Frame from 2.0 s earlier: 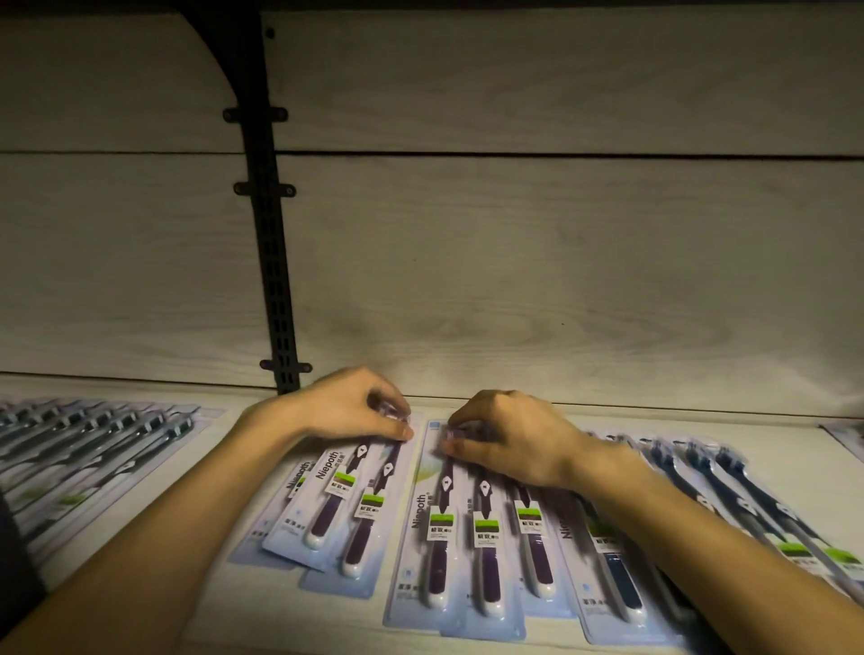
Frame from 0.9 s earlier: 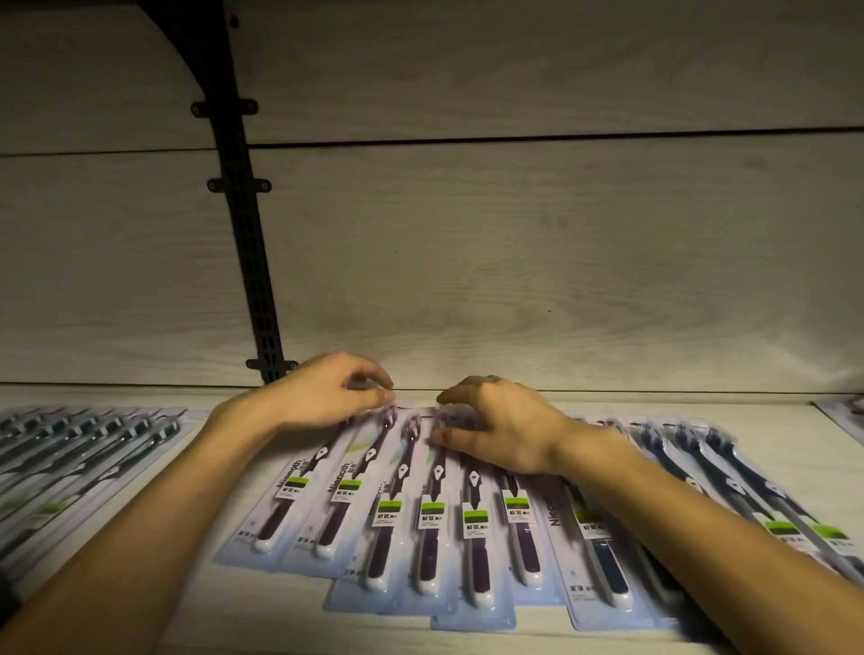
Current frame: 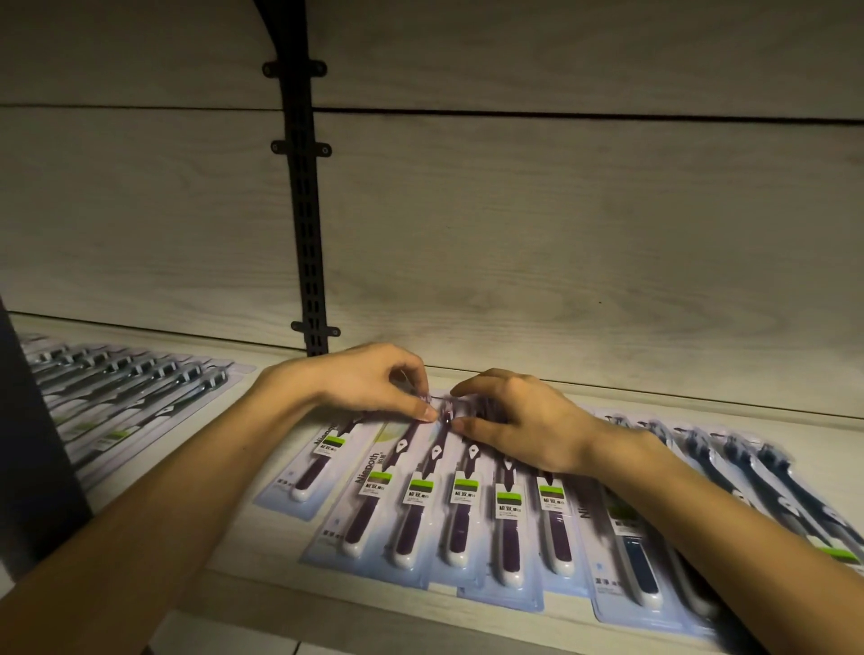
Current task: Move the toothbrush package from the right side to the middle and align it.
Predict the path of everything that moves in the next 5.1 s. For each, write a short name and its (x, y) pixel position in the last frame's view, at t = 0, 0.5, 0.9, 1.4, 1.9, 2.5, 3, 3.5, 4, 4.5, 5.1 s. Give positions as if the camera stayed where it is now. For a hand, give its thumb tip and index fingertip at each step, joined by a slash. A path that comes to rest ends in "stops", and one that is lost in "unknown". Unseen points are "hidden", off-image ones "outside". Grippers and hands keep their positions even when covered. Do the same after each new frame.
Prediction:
purple toothbrush package: (328, 448) (328, 447) (329, 452) (333, 478) (329, 473) (326, 460) (326, 448) (344, 442) (337, 464) (263, 466) (253, 422)
purple toothbrush package: (375, 485) (374, 485) (374, 485) (374, 485) (372, 484) (374, 471) (370, 466) (372, 466) (371, 473) (306, 458) (276, 423)
purple toothbrush package: (419, 493) (419, 493) (419, 493) (419, 493) (419, 493) (419, 493) (419, 493) (419, 493) (415, 456) (352, 439) (305, 427)
row of blue toothbrush packages: (722, 506) (722, 506) (722, 506) (722, 506) (722, 506) (722, 506) (722, 506) (722, 506) (722, 506) (722, 506) (699, 523)
left hand: (439, 415)/(428, 403) (378, 395)/(392, 377) (384, 389)/(402, 372) (408, 410)/(412, 391) (453, 401)/(455, 381) (447, 395)/(451, 372) (445, 398)/(438, 382) (431, 363)/(431, 377) (418, 417)/(412, 384) (387, 411)/(380, 382) (732, 486)/(684, 417)
right hand: (453, 420)/(452, 390) (458, 419)/(462, 391) (458, 418)/(461, 394) (461, 407)/(467, 382) (473, 400)/(485, 396) (455, 407)/(470, 400) (469, 408)/(478, 409) (464, 406)/(471, 383) (451, 437)/(467, 407) (428, 427)/(445, 405) (745, 499)/(733, 435)

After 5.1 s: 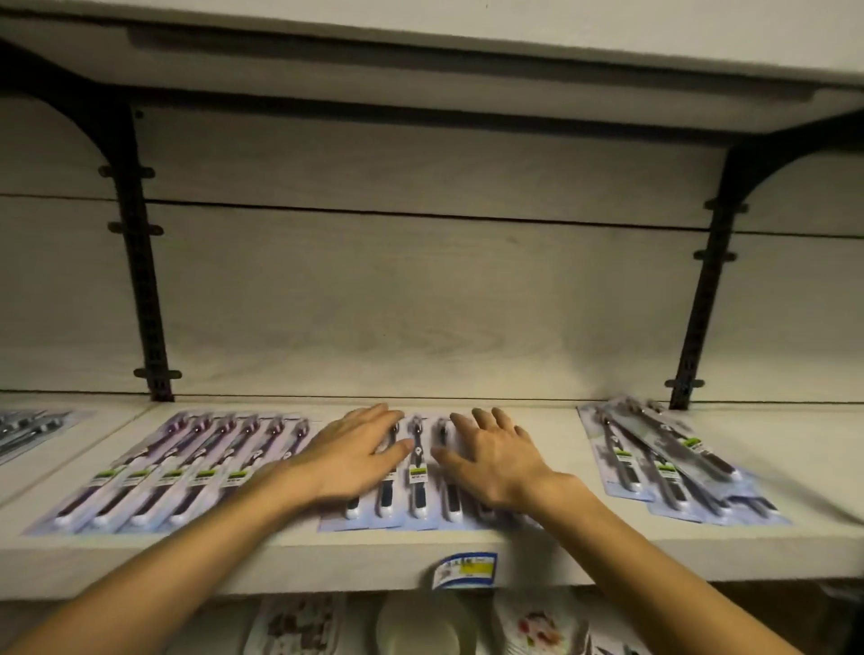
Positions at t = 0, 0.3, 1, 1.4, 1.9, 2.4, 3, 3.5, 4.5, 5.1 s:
row of blue toothbrush packages: (419, 473) (417, 478) (409, 473) (408, 470) (376, 472) (380, 472) (388, 476) (387, 477) (384, 484) (391, 484)
blue toothbrush package: (499, 477) (499, 477) (499, 477) (499, 477) (499, 477) (499, 477) (476, 473) (462, 477) (478, 482) (480, 484)
left hand: (419, 441)/(413, 406) (437, 469)/(433, 436) (347, 442)/(337, 411) (304, 457)/(288, 416) (271, 456)/(266, 419) (250, 449)/(236, 405) (388, 443)/(377, 403) (398, 428)/(386, 403) (439, 433)/(440, 418) (440, 420)/(436, 421)
right hand: (435, 450)/(452, 415) (439, 458)/(444, 434) (407, 454)/(418, 421) (349, 466)/(380, 424) (316, 464)/(351, 426) (320, 458)/(354, 421) (442, 444)/(459, 423) (413, 446)/(437, 425) (448, 466)/(453, 444) (456, 471)/(451, 426)

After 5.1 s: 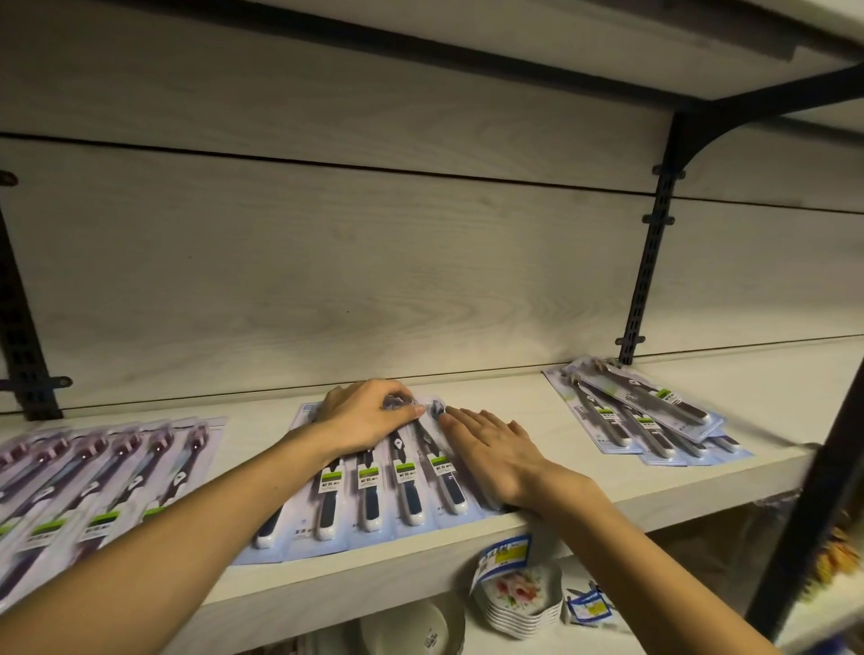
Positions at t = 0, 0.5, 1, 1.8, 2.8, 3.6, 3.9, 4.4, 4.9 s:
row of blue toothbrush packages: (367, 477) (370, 473) (362, 475) (334, 488) (352, 461) stops
blue toothbrush package: (473, 462) (466, 462) (459, 463) (453, 463) (442, 451) stops
brown toothbrush package: (603, 415) (603, 415) (603, 415) (603, 415) (607, 415) (608, 423) (601, 424) (619, 412) (624, 416)
brown toothbrush package: (661, 394) (661, 394) (661, 394) (661, 394) (662, 396) (657, 401) (657, 402) (649, 405) (609, 421)
left hand: (427, 401)/(416, 402) (369, 411)/(366, 388) (352, 415)/(352, 410) (386, 411)/(359, 400) (586, 374)/(560, 360) (583, 388)/(564, 378) (568, 390)/(565, 377) (559, 377)/(553, 354) (562, 381)/(549, 355)
right hand: (452, 453)/(437, 405) (386, 433)/(398, 399) (396, 451)/(381, 423) (401, 466)/(388, 424) (596, 357)/(587, 347) (602, 368)/(589, 366) (604, 367)/(591, 369) (597, 363)/(589, 359) (590, 360)/(576, 357)

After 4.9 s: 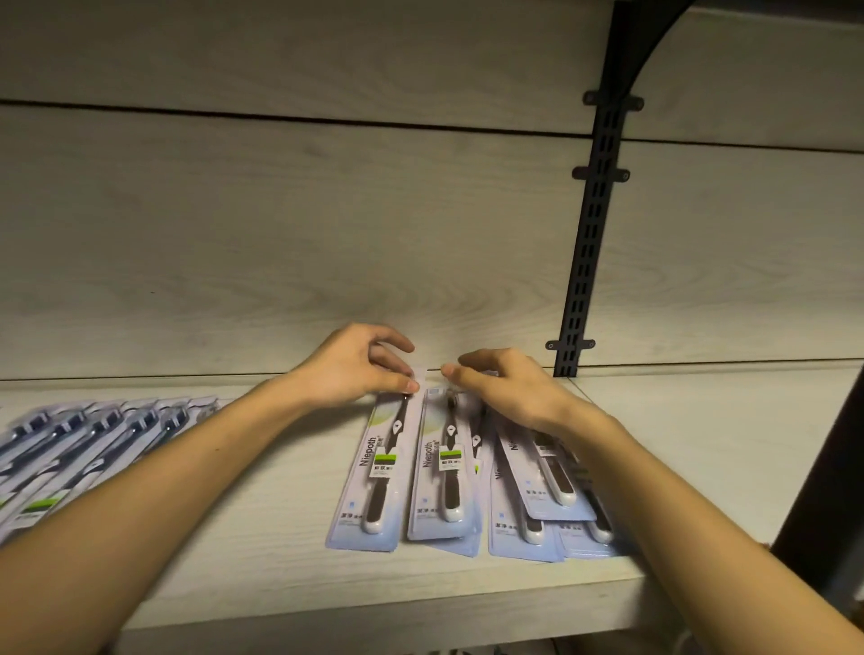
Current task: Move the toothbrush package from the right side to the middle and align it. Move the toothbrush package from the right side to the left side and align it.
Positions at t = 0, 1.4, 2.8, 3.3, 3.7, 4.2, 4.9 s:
brown toothbrush package: (383, 466) (432, 444) (389, 473) stops
brown toothbrush package: (450, 459) (450, 458) (412, 469) (437, 478) (440, 474) (440, 474) (396, 480)
brown toothbrush package: (474, 475) (474, 475) (474, 475) (474, 475) (482, 473) (457, 465) (429, 470)
brown toothbrush package: (544, 448) (547, 449) (542, 444) (539, 441) (545, 436) (526, 441) (462, 462)
left hand: (414, 396)/(412, 358) (433, 403)/(438, 378) (432, 408)/(424, 398) (474, 406)/(466, 385) (499, 415)/(497, 381) (450, 402)/(446, 393) (435, 396)/(427, 388)
right hand: (443, 371)/(457, 363) (494, 377)/(486, 386) (509, 370)/(510, 390) (515, 373)/(519, 382) (528, 374)/(529, 382) (506, 380)/(506, 377) (498, 383)/(501, 382)

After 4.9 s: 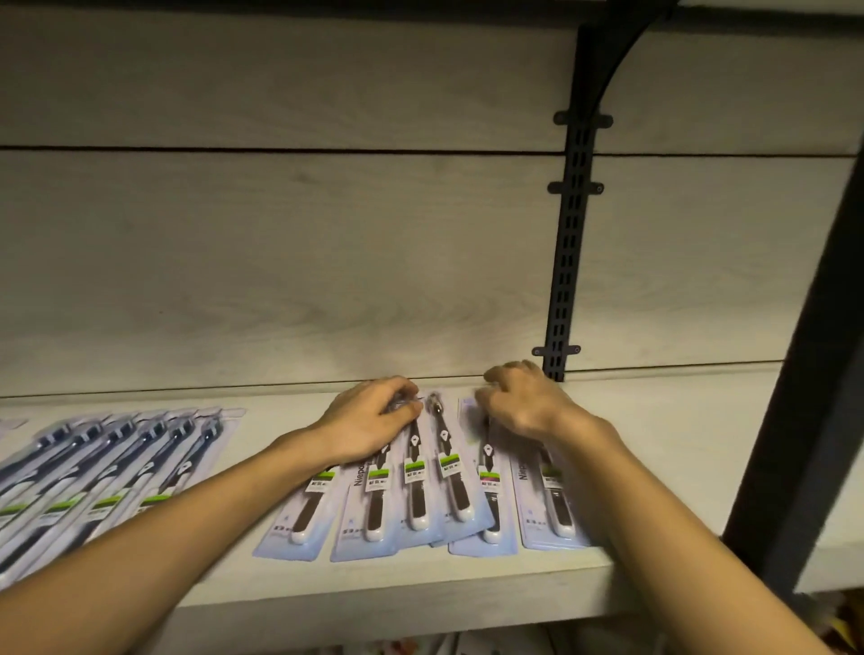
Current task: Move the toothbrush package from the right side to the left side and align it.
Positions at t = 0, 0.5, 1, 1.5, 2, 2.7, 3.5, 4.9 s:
brown toothbrush package: (319, 483) (343, 472) (341, 472) (343, 475) (337, 492) (337, 488) (337, 488) (359, 454)
brown toothbrush package: (377, 479) (382, 475) (378, 476) (379, 483) (378, 486) (380, 483) (380, 483) (392, 455)
brown toothbrush package: (489, 483) (492, 478) (494, 473) (491, 469) (491, 478) (494, 476) (490, 474) (492, 465)
brown toothbrush package: (551, 479) (553, 476) (552, 474) (549, 481) (550, 487) (554, 475) (539, 485) (491, 468)
left hand: (423, 402)/(417, 395) (451, 403)/(438, 394) (450, 405)/(444, 403) (460, 410)/(453, 408) (458, 413)/(449, 408) (490, 413)/(478, 400) (420, 377)/(420, 371) (431, 544)/(408, 452)
right hand: (482, 388)/(488, 388) (469, 412)/(474, 414) (466, 406)/(469, 404) (462, 405)/(466, 413) (479, 395)/(476, 414) (520, 398)/(516, 417) (479, 398)/(483, 389) (489, 478)/(500, 449)

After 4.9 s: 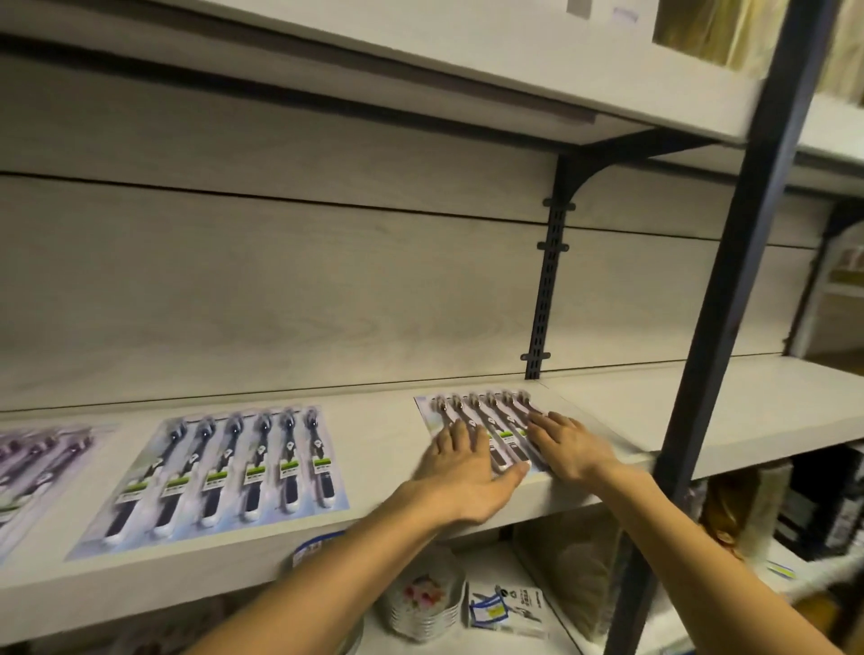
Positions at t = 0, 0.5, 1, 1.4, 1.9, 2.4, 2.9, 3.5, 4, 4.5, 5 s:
left hand: (526, 462)/(480, 421) (394, 398)/(379, 375) (189, 462)/(176, 435) (184, 513)/(189, 468) outside outside outside unknown
right hand: (531, 433)/(527, 418) (454, 401)/(460, 383) (251, 456)/(282, 426) (262, 483)/(281, 466) outside/(28, 473) outside outside unknown

